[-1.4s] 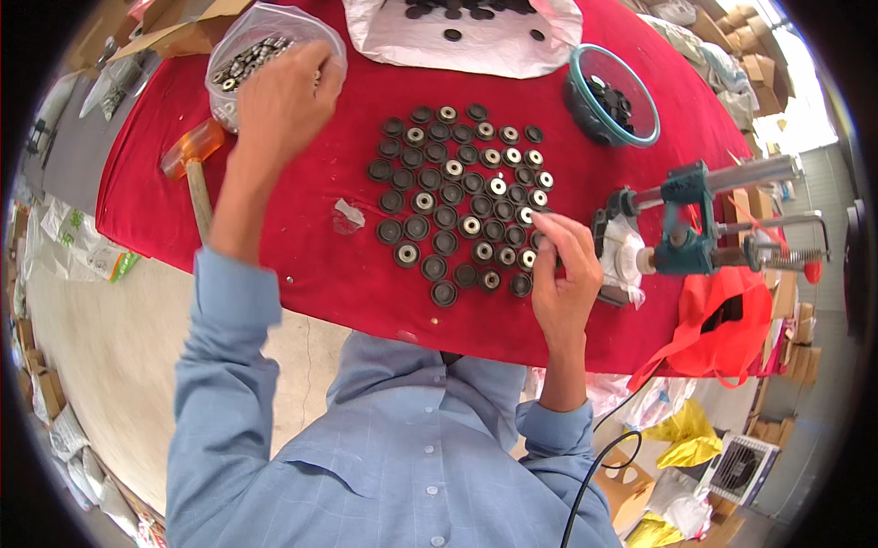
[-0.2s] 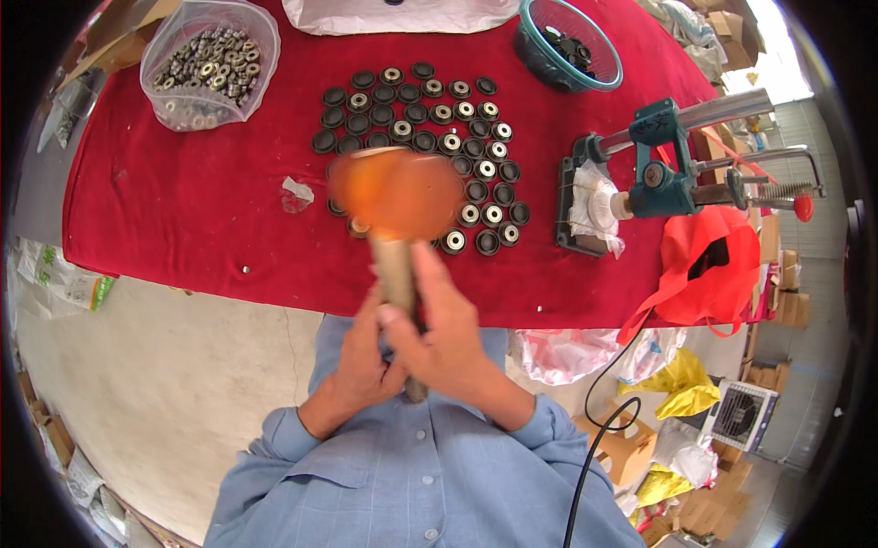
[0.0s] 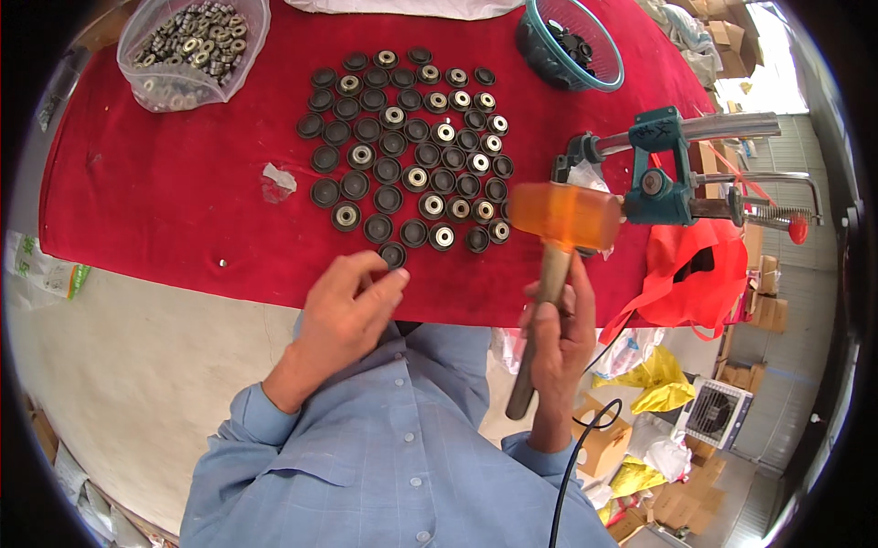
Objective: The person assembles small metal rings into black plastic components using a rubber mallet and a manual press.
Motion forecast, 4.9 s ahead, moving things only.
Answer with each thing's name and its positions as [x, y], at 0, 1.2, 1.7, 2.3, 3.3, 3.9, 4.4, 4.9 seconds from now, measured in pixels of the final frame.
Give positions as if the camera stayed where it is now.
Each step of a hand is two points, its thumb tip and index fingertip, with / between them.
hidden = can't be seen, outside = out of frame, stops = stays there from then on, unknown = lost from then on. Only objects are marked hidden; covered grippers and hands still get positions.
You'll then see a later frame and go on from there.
orange mallet with wooden handle: [554, 260] [518, 234] [472, 263] [446, 210] [427, 126] [506, 142] [566, 161] [536, 140]
left hand: [396, 301]/[408, 277] [392, 275]/[394, 257] [394, 274]/[397, 255] [398, 272]/[398, 254] [355, 250]/[356, 219] [352, 254]/[353, 219] [375, 273]/[352, 222] [381, 280]/[355, 221]
right hand: [542, 308]/[568, 255] [519, 303]/[541, 246] [501, 325]/[512, 272] [479, 274]/[486, 213] [456, 178]/[459, 114] [513, 207]/[525, 153] [550, 221]/[568, 173] [537, 185]/[551, 142]

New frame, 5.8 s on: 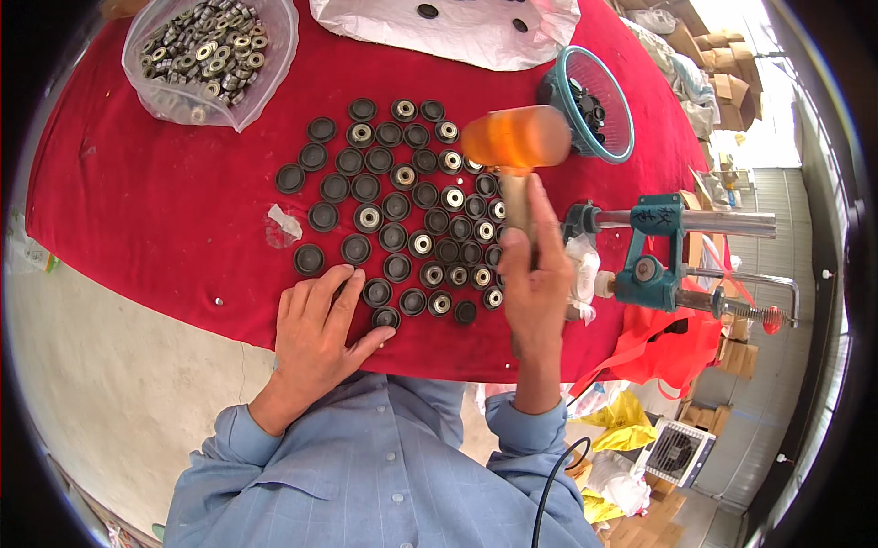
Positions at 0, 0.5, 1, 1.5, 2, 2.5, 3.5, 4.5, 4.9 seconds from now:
orange mallet with wooden handle: [516, 178] [524, 147] [462, 116] [422, 133] [300, 246] [423, 133] [153, 297] [110, 142] [117, 162]
round black plastic cap: [465, 312] [465, 312] [465, 312] [465, 312] [465, 312] [465, 312] [465, 312] [458, 313] [438, 296]
left hand: [383, 331]/[359, 273] [384, 328]/[359, 273] [385, 332]/[359, 276] [387, 329]/[361, 274] [349, 307]/[336, 278] [292, 276]/[284, 270] [175, 292]/[202, 275] [135, 184]/[128, 174] [378, 330]/[377, 310]
right hand: [507, 233]/[521, 181] [520, 195]/[534, 149] [473, 172]/[485, 117] [433, 194]/[439, 135] [347, 298]/[341, 233] [432, 182]/[446, 125] [259, 360]/[235, 304] [452, 317]/[467, 300] [436, 306]/[445, 297]

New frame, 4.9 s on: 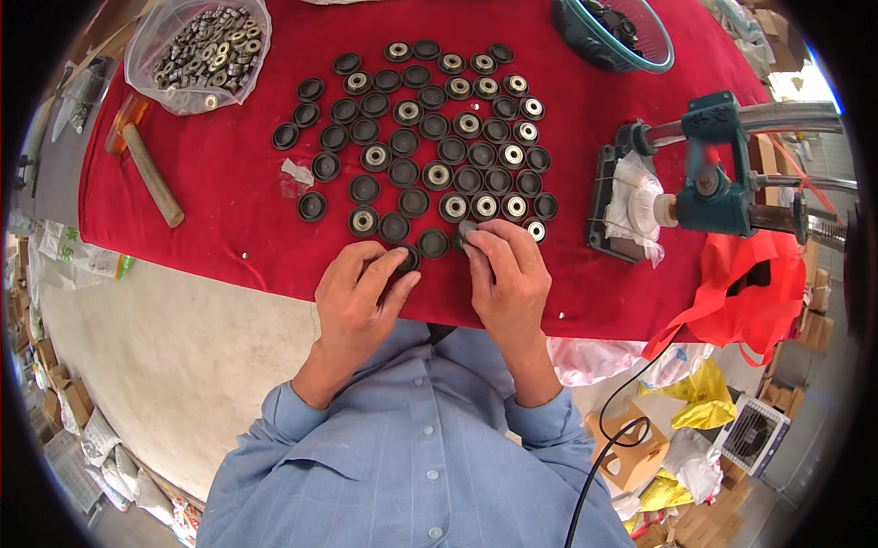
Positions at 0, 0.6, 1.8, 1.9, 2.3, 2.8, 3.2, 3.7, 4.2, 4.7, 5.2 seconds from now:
round black plastic cap: [406, 258] [393, 266] [360, 219] [361, 219] [359, 218] [360, 224] [363, 231] stops
round black plastic cap: [545, 207] [545, 207] [548, 210] [550, 213] [537, 227] [536, 228] stops
round black plastic cap: [364, 189] [364, 189] [364, 189] [364, 189] [364, 189] [364, 189] [364, 189] [356, 188] [449, 195] [454, 205] [455, 207]
round black plastic cap: [528, 182] [528, 182] [528, 182] [528, 182] [528, 182] [528, 182] [528, 182] [529, 181] [529, 193] [510, 212] [511, 217]
left hand: [409, 275]/[402, 251] [402, 274]/[391, 256] [362, 238]/[368, 209] [364, 241]/[369, 210] [355, 239]/[367, 214] [361, 244]/[368, 222] [361, 243]/[366, 216] [357, 194]/[346, 176] [440, 218]/[459, 197] [436, 237]/[455, 210] [444, 242]/[456, 215]
right hand: [470, 245]/[476, 232] [469, 282]/[463, 253] [544, 223]/[559, 201] [546, 228]/[560, 207] [547, 238]/[548, 219] [537, 246]/[538, 224] [539, 272]/[532, 236] [526, 191]/[541, 170] [523, 199]/[535, 186] [518, 222]/[518, 205] [526, 227]/[523, 207]

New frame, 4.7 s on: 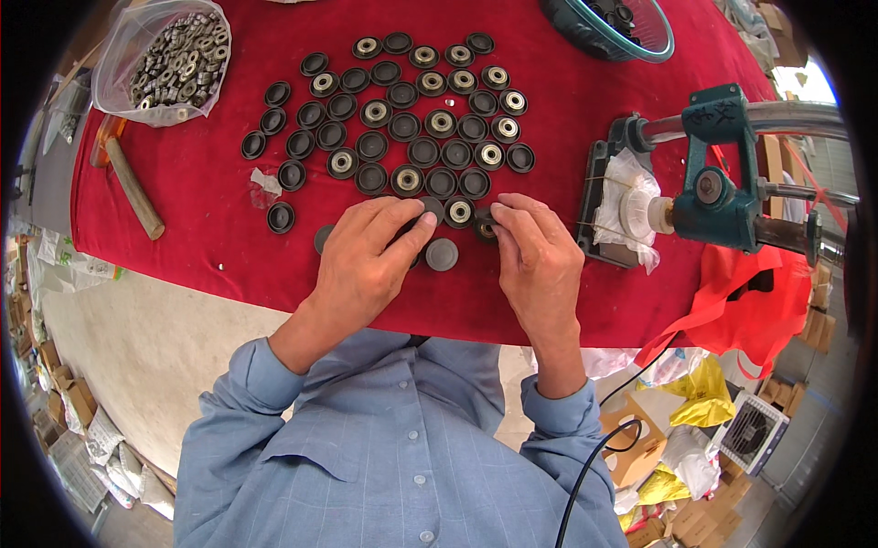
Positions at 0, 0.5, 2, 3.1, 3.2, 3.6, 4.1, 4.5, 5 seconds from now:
round black plastic cap: [473, 182] [473, 182] [474, 183] [458, 216] stops
round black plastic cap: [519, 158] [519, 158] [519, 158] [519, 158] [519, 158] [519, 158] [523, 157] [501, 138] [487, 148]
left hand: [412, 244]/[430, 216] [421, 249]/[431, 222] [412, 263]/[431, 231] [415, 266]/[432, 231] [416, 266]/[433, 231] [413, 264]/[434, 232] [388, 225]/[381, 199] stops
right hand: [500, 226]/[499, 209] [508, 232]/[504, 212] [477, 192]/[487, 163] [477, 245]/[471, 223] [479, 243]/[471, 219] [473, 254]/[469, 231] [522, 164]/[539, 142] [506, 146]/[511, 127] [495, 158]/[495, 144]

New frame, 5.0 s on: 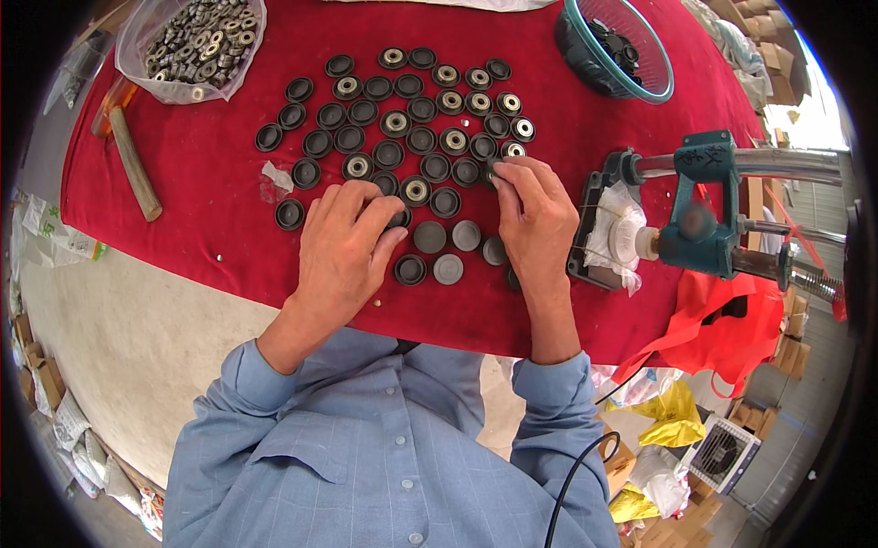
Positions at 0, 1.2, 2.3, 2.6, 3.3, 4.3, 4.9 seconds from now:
round black plastic cap: [397, 216] [419, 187] stops
round black plastic cap: [306, 173] [306, 173] [351, 149] [354, 162] [361, 168] [360, 176] [361, 175]
round black plastic cap: [444, 201] [444, 201] [511, 187] [534, 184] [517, 151] stops
round black plastic cap: [465, 171] [465, 171] [465, 171] [465, 171] [465, 171] [465, 171] [460, 189]
left hand: [395, 234]/[395, 208] [401, 221]/[415, 193] [349, 170]/[356, 143] [352, 180]/[368, 160] [354, 208]/[366, 179] [352, 225]/[365, 190] [372, 227]/[372, 187]
right hand: [499, 180]/[502, 167] [502, 201]/[502, 175] [506, 190]/[518, 176] [529, 186]/[537, 175] [529, 158]/[531, 145] [525, 187]/[519, 159] [462, 212]/[461, 208]

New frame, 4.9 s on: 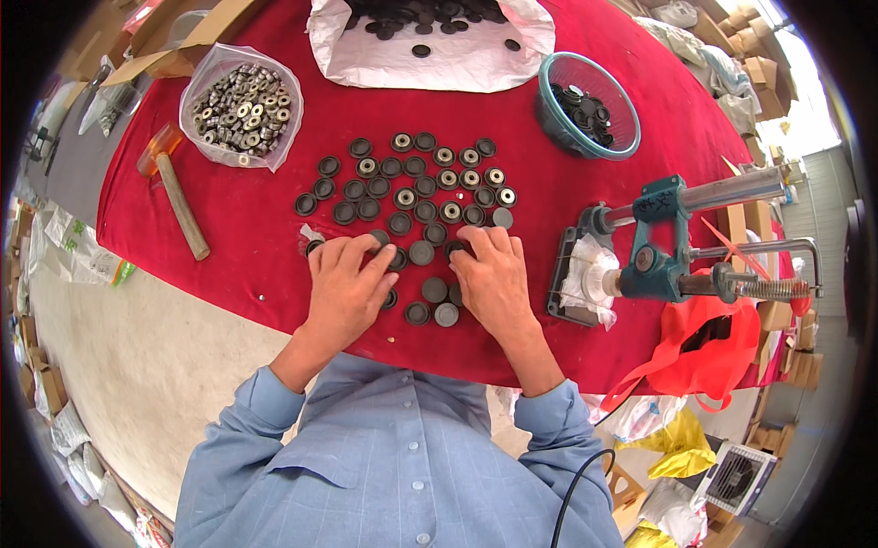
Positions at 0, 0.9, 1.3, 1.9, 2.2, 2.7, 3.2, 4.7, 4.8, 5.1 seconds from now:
round black plastic cap: [457, 249] [450, 209] stops
round black plastic cap: [397, 258] [387, 229] [399, 190] [406, 196] [406, 199] [406, 200] [404, 202] [404, 205] [404, 205] hidden
round black plastic cap: [473, 215] [473, 215] [473, 215] [473, 215] [475, 217] [471, 226] [507, 195] hidden hidden hidden
left hand: [388, 280]/[388, 248] [389, 241]/[386, 222] [395, 204]/[393, 190] [397, 214]/[409, 198] [403, 233]/[409, 206] [402, 237]/[409, 207] [399, 241]/[405, 208] [399, 243]/[406, 212] [400, 243]/[406, 212] [409, 239]/[415, 208]
right hand: [459, 267]/[458, 264] [454, 219]/[451, 207] [456, 240]/[449, 215] [506, 222]/[507, 206] [474, 229]/[481, 210] [470, 237]/[472, 218] [516, 199]/[516, 187] [481, 210]/[486, 195] [480, 211]/[486, 195] [479, 217]/[482, 201]

